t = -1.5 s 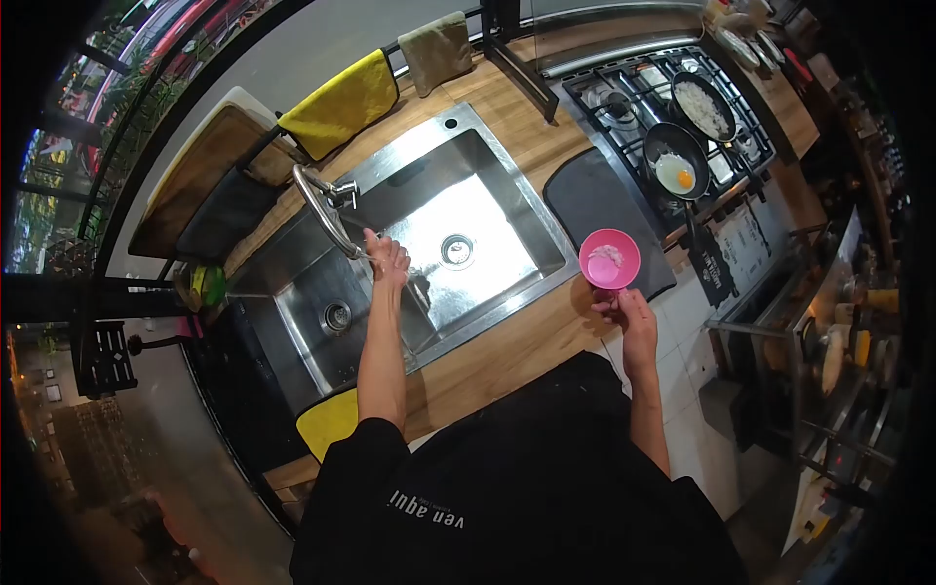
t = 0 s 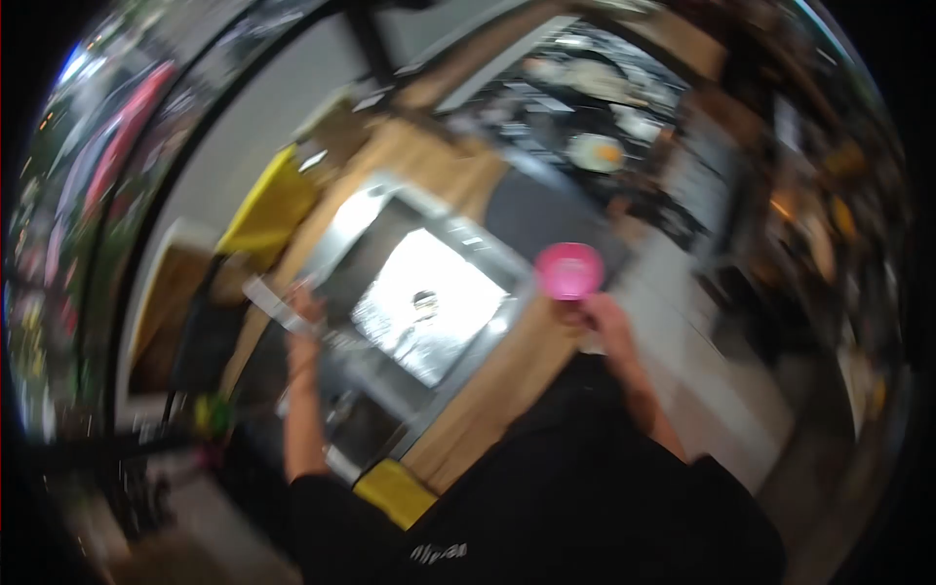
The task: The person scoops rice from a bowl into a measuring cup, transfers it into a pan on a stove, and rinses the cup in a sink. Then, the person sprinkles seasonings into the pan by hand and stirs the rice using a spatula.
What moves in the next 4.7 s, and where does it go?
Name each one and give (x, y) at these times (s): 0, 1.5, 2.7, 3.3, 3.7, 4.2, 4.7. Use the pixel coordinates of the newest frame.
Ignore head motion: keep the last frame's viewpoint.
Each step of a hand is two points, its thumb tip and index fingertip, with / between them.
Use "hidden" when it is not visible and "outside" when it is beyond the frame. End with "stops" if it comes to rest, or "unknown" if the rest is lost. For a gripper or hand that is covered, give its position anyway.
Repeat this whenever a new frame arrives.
pink measuring cup: (569, 272) (845, 262) (864, 306) stops
large sheet of plastic wrap: hidden (844, 234) (834, 235) (848, 241) (843, 247) (827, 249) (829, 247)
left hand: (324, 303)/(311, 281) (684, 250)/(672, 250) (803, 195)/(800, 196) (830, 252)/(834, 246) (825, 229)/(828, 230) (805, 233)/(807, 235) (822, 212)/(814, 220)
right hand: (588, 298)/(577, 307) (844, 270)/(839, 268) (830, 289)/(828, 290) (839, 275)/(837, 273) (831, 285)/(828, 285) (815, 281)/(811, 283) (816, 268)/(814, 269)

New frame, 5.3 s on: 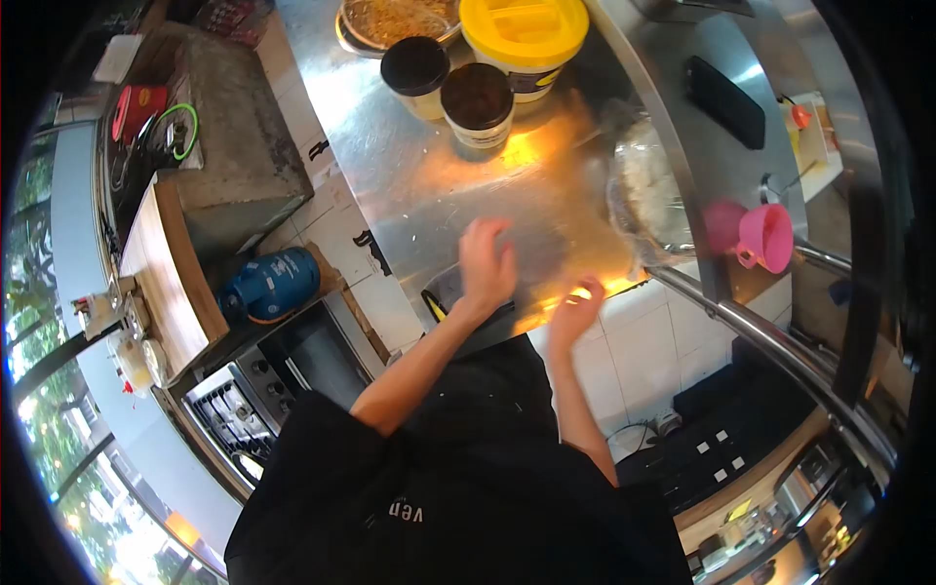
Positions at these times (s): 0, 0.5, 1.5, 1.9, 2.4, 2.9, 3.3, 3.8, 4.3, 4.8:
gray and yellow cleaning cloth: (446, 298) (589, 238) (421, 224) (378, 247) (418, 233) (437, 196) (437, 196) (409, 159) (409, 221) (665, 422)
labeled jar with black lid: (478, 104) (478, 104) (478, 104) (478, 104) (478, 104) (418, 135) (470, 89) stops
left hand: (507, 243)/(505, 228) (474, 148)/(452, 110) (351, 238)/(360, 217) (349, 239)/(358, 218) (375, 239)/(379, 231) (335, 205)/(339, 203) (336, 204)/(340, 193) (334, 185)/(344, 171) (323, 210)/(325, 209) (627, 338)/(617, 347)
right hand: (568, 276)/(578, 275) (597, 232)/(611, 233) (424, 217)/(414, 204) (386, 237)/(377, 232) (420, 228)/(426, 214) (369, 148)/(380, 109) (432, 181)/(456, 160) (411, 164)/(407, 141) (386, 226)/(391, 203) (673, 429)/(683, 409)

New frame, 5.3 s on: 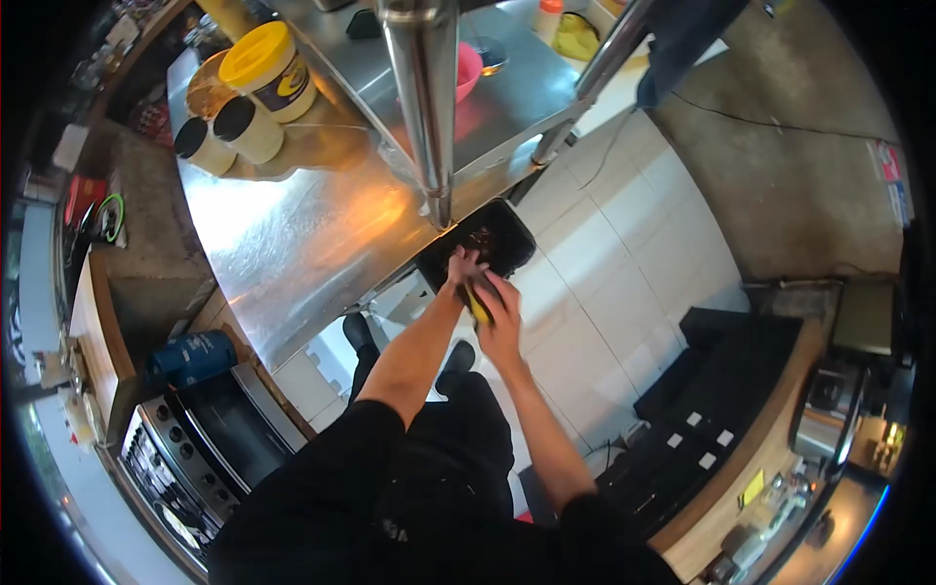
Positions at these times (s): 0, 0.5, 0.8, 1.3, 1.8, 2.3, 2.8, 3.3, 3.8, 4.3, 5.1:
gray and yellow cleaning cloth: (478, 297) (411, 267) (358, 200) (358, 200) (358, 200) (358, 200) hidden hidden hidden hidden hidden
frying pan with rice: (178, 526) (178, 526) (178, 526) (178, 526) (178, 526) (178, 526) (178, 526) (178, 526) (174, 528) (158, 544) (161, 547)
gray hand towel: hidden hidden hidden hidden (486, 463) (377, 523) (354, 544) (308, 502) (311, 511) stops
left hand: (450, 245)/(467, 244) (378, 347)/(395, 345) (278, 387)/(288, 377) (443, 273)/(445, 264) (436, 480)/(442, 489) (345, 555)/(359, 544) outside (283, 553)/(291, 543) (295, 542)/(304, 530) (343, 531)/(351, 518) (366, 503)/(372, 493)
right hand: (488, 310)/(480, 287) (395, 269)/(382, 249) (452, 192)/(468, 181) (719, 63)/(722, 65) (420, 454)/(418, 441) (347, 556)/(361, 543) (310, 571)/(331, 578) (253, 558)/(249, 544) (171, 531)/(175, 530) (150, 548)/(156, 546) (156, 555)/(161, 553)

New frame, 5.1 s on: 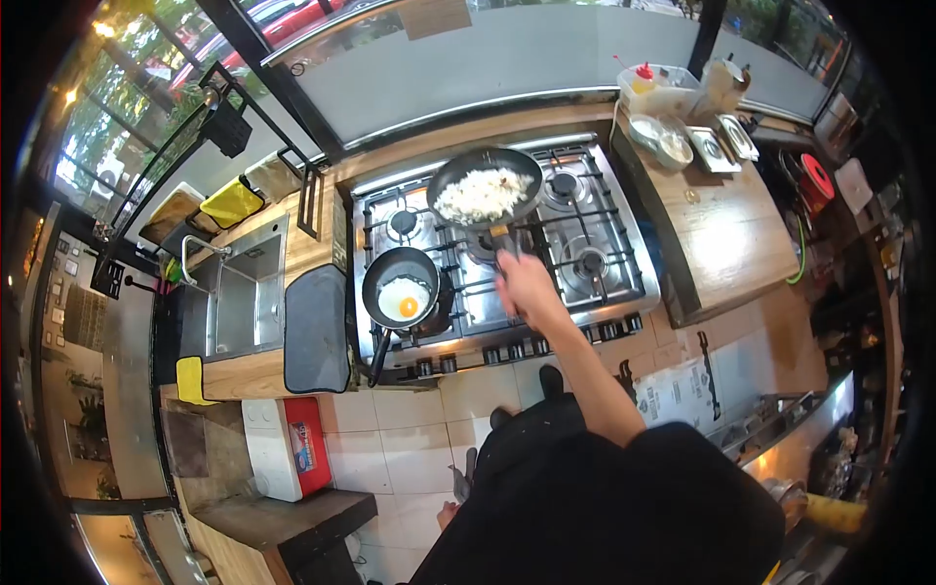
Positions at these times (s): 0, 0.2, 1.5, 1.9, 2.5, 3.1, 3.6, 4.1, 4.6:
frying pan with rice: (484, 189) (484, 184) (488, 226) stops
small clear plastic spoon: hidden hidden hidden hidden hidden (677, 160) (685, 136) hidden hidden
left hand: (449, 502)/(456, 506) (445, 499)/(456, 501) (452, 480)/(455, 482) (468, 444)/(468, 437) (664, 159)/(658, 165) (650, 152)/(655, 154) (662, 148)/(653, 156) (656, 131)/(661, 138) (651, 122)/(653, 121)
right hand: (501, 256)/(501, 272) (513, 279)/(508, 290) (541, 327)/(533, 331) (700, 263)/(700, 267) (674, 154)/(678, 155) (683, 161)/(680, 170) (679, 147)/(678, 150) (680, 143)/(677, 139) (658, 126)/(657, 129)

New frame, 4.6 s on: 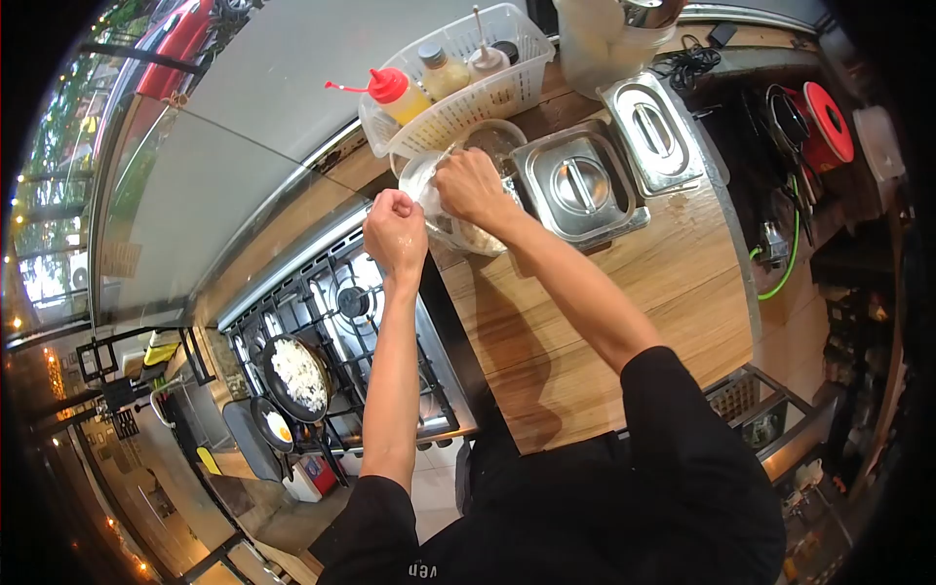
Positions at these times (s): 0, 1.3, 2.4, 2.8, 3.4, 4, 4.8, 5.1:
small sheet of plastic wrap: (424, 195) (439, 212) stops
small clear plastic spoon: hidden hidden hidden hidden (463, 147) (451, 175) (460, 200) (470, 210)
left hand: (410, 205)/(410, 207) (462, 516)/(462, 514) (514, 538)/(520, 539) (496, 536)/(501, 538) (415, 497)/(413, 493) (438, 303)/(438, 296) (388, 398)/(385, 392) (392, 422)/(389, 416)
right hand: (442, 186)/(446, 186) (427, 183)/(433, 168) (180, 457)/(176, 449) (225, 387)/(231, 392) (455, 146)/(462, 134) (463, 161)/(469, 155) (469, 203)/(460, 207) (481, 206)/(483, 208)

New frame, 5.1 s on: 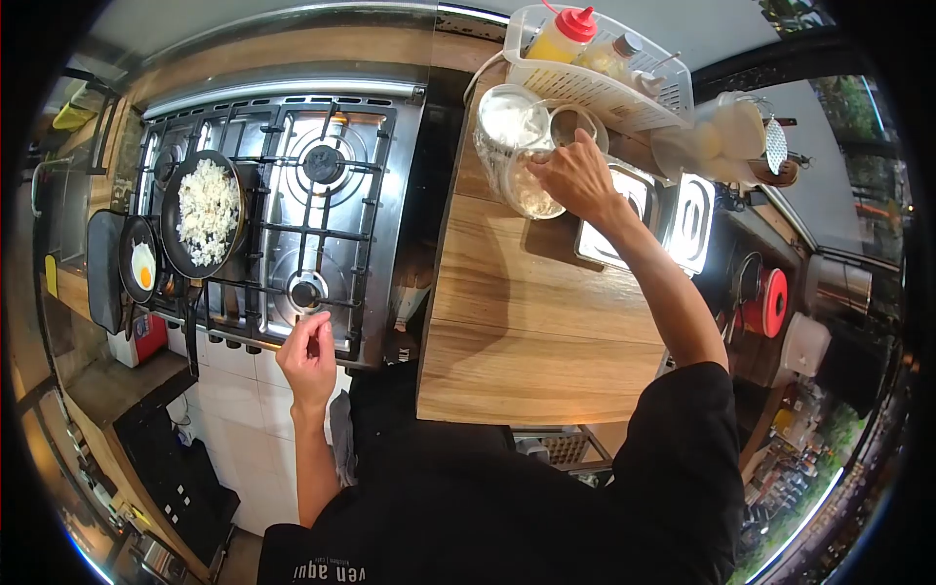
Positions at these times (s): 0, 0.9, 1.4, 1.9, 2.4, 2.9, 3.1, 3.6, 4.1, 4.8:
small clear plastic spoon: (526, 164) hidden hidden hidden (566, 136) (560, 135) (567, 125) (133, 215) (92, 212) (328, 121)
left hand: (325, 324)/(325, 316) (262, 429)/(262, 424) (333, 483)/(340, 484) (307, 453)/(309, 452) (291, 429)/(296, 430) (321, 442)/(326, 442) (315, 437)/(321, 438) (296, 447)/(302, 446) (343, 480)/(347, 479) (308, 451)/(311, 452)
right hand: (551, 170)/(549, 173) (96, 192)/(95, 175) unknown

